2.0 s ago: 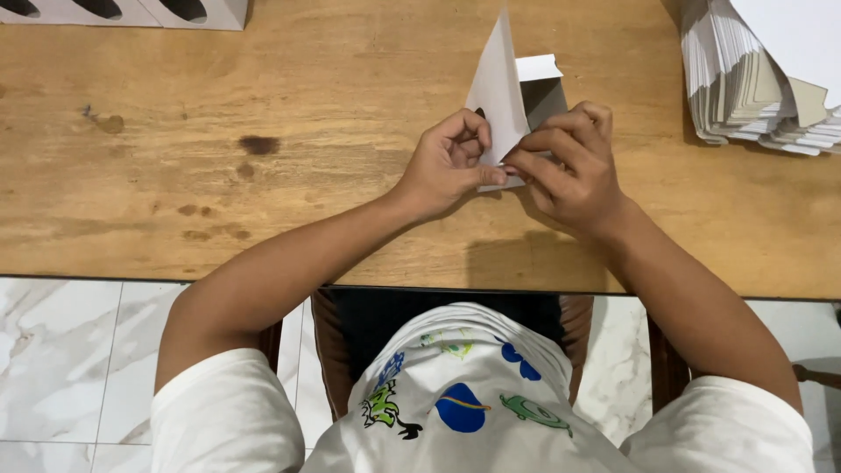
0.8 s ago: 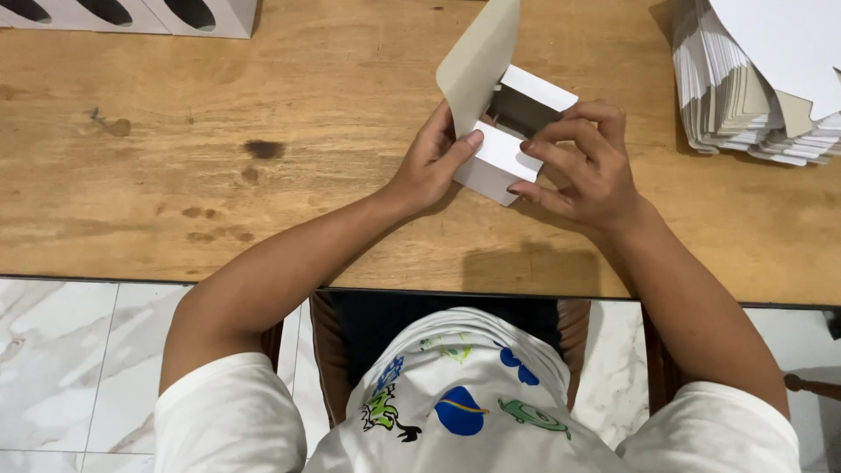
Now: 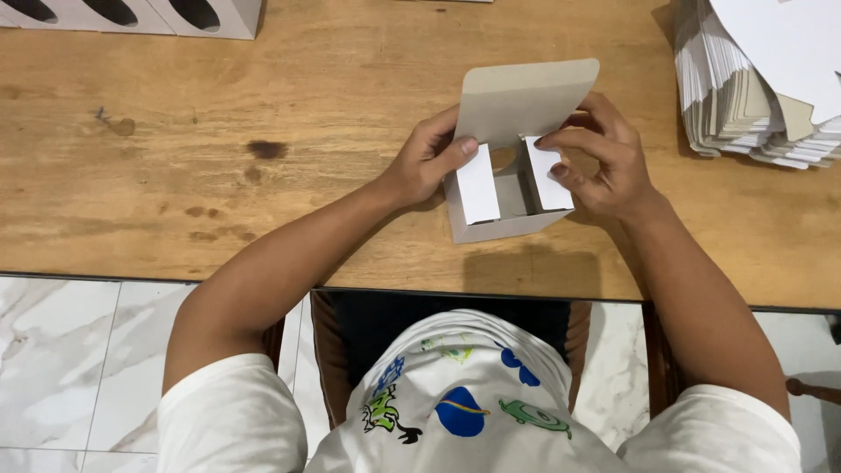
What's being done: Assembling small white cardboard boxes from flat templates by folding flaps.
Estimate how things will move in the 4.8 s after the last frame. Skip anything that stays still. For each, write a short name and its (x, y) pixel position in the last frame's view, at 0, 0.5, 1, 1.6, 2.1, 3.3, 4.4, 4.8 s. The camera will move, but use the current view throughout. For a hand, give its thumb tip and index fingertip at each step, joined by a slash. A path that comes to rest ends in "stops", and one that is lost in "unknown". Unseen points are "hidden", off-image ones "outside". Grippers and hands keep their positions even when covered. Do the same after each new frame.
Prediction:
white cardboard box with oval window: (509, 181) (506, 181) (507, 181) (508, 179) (510, 184) (507, 152) (497, 163) (509, 169)
left hand: (477, 142)/(499, 125) (486, 151)/(505, 124) (489, 148)/(506, 121) (478, 160)/(493, 148) (480, 149)/(500, 149) (508, 185)/(513, 165) (482, 136)/(501, 135) (480, 131)/(492, 96)
right hand: (554, 165)/(540, 143) (553, 162)/(541, 143) (554, 160)/(542, 143) (544, 167)/(561, 158) (574, 226)/(565, 141) (533, 172)/(529, 157) (542, 175)/(532, 153) (509, 224)/(508, 156)

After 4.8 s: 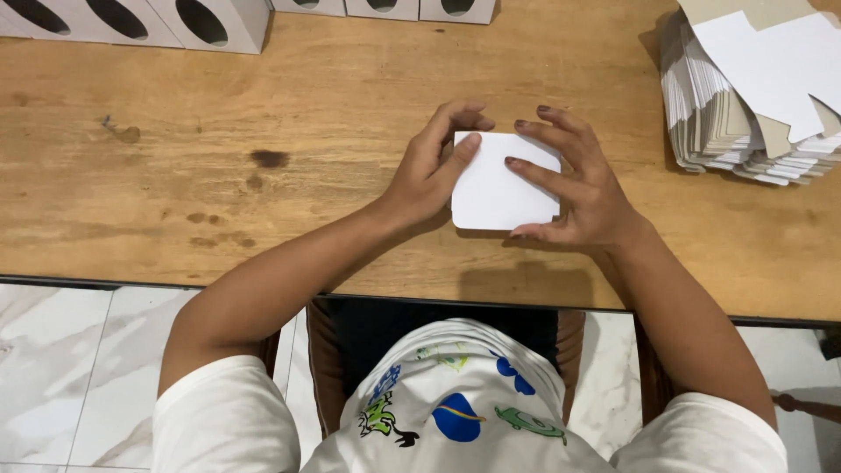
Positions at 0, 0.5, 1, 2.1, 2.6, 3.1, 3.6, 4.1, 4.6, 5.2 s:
white cardboard box with oval window: (505, 180) (503, 150) (508, 150) (518, 167) (521, 164) (517, 163) (539, 172) (534, 166) (522, 160) (358, 47)
left hand: (477, 143)/(489, 110) (500, 177)/(512, 154) (501, 195)/(497, 122) (501, 206)/(521, 164) (495, 193)/(516, 161) (487, 196)/(509, 159) (488, 174)/(505, 145) (502, 188)/(506, 176) (507, 184)/(499, 185) (330, 50)/(320, 32)
right hand: (504, 233)/(504, 168) (518, 164)/(512, 147) (518, 179)/(517, 162) (521, 201)/(512, 183) (558, 199)/(558, 174) (542, 193)/(544, 178) (560, 186)/(559, 152) (543, 190)/(546, 169) (541, 177)/(540, 155) (395, 56)/(366, 21)

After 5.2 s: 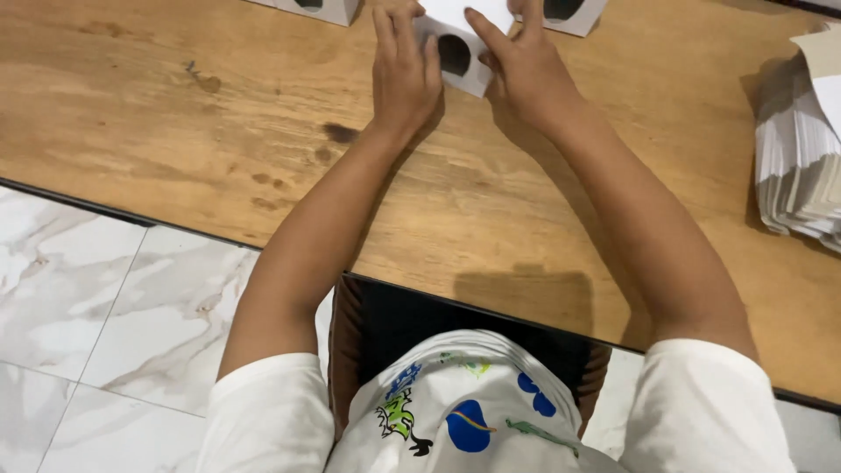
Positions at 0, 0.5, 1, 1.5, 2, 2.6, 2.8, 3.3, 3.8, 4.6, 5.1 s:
white cardboard box with oval window: (460, 37) (384, 6) (384, 2) outside stops
white cardboard box template: (825, 85) (825, 85) (825, 85) (825, 85) outside (751, 99) (640, 166) (598, 150) (597, 177) (601, 186) (600, 193)
left hand: (431, 35)/(426, 14) (401, 29)/outside (414, 39)/(406, 13) (728, 195)/(771, 151) (818, 240)/outside (708, 54)/outside (652, 97)/(674, 31) (525, 103)/(571, 68) (532, 118)/(553, 92) (538, 153)/(533, 144) (548, 204)/(559, 188)
right hand: (490, 52)/(472, 11) (422, 13)/(414, 9) (422, 0)/outside (796, 133)/(812, 109) outside outside (674, 221)/(701, 133) (603, 195)/(652, 93) (598, 186)/(611, 117) (609, 182)/(617, 114) (593, 190)/(592, 126)

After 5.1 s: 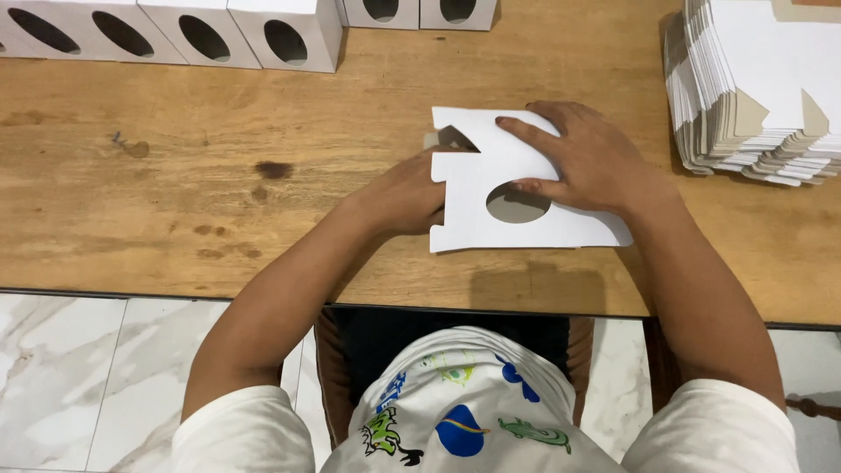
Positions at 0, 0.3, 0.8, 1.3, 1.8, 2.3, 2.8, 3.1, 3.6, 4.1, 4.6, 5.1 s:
right hand: (510, 179)/(495, 120) (505, 197)/(487, 137) (509, 187)/(498, 148) (512, 179)/(502, 143) (516, 167)/(511, 145) (519, 163)/(513, 133) (513, 178)/(502, 139) (511, 167)/(510, 140) (512, 154)/(519, 148) (508, 174)/(503, 144) (515, 147)/(515, 142) (483, 180)/(476, 150)

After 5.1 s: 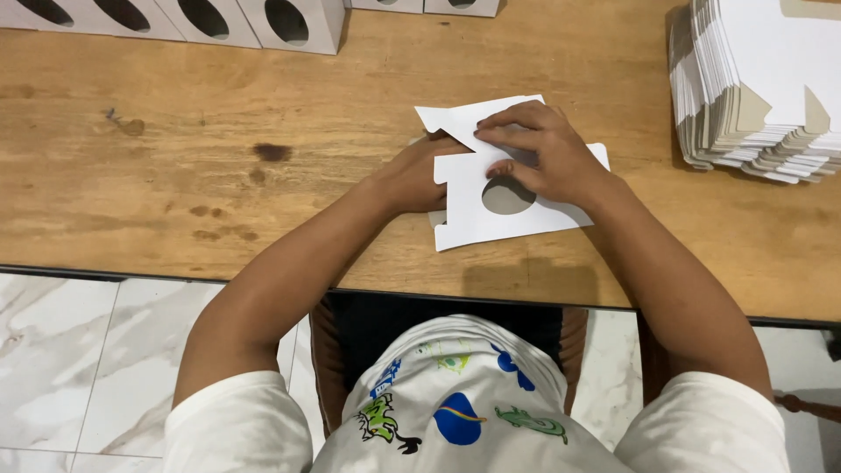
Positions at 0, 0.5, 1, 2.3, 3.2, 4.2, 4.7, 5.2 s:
white cardboard box template: (505, 168) (505, 165) (511, 127) (506, 163) (503, 159) (500, 145) (490, 140) (517, 145)
left hand: (477, 186)/(476, 171) (480, 177)/(471, 172) (461, 125)/(467, 129) (492, 178)/(488, 194) (489, 171)/(490, 188) (479, 156)/(469, 177) (442, 110)/(462, 101) (489, 188)/(504, 163)
right hand: (484, 169)/(478, 138) (484, 155)/(487, 150) (509, 129)/(506, 132) (502, 150)/(509, 143) (490, 159)/(491, 148) (526, 128)/(532, 130) (522, 146)/(535, 142) (535, 139)/(539, 113)

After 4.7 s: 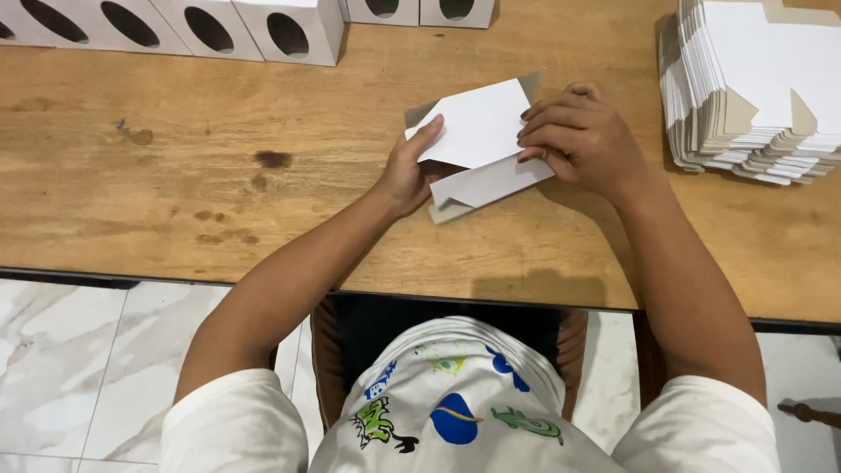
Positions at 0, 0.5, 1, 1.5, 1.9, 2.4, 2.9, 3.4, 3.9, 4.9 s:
white cardboard box template: (484, 145) (507, 149) (501, 148) (497, 145) (503, 144) (504, 146) (510, 141) (520, 152) (504, 160) (502, 150)
left hand: (437, 116)/(457, 108) (482, 190)/(497, 166) (486, 195)/(505, 153) (482, 185)/(500, 153) (484, 176)/(506, 158) (486, 177)/(506, 160) (436, 152)/(480, 130) (488, 187)/(518, 156) (486, 193)/(511, 173) (486, 173)/(507, 167)
right hand: (514, 150)/(526, 146) (524, 142)/(527, 117) (496, 156)/(491, 138) (490, 148)/(497, 151) (520, 147)/(520, 132) (507, 153)/(514, 141) (518, 166)/(526, 164) (543, 158)/(548, 135) (504, 161)/(511, 161) (532, 154)/(534, 139)

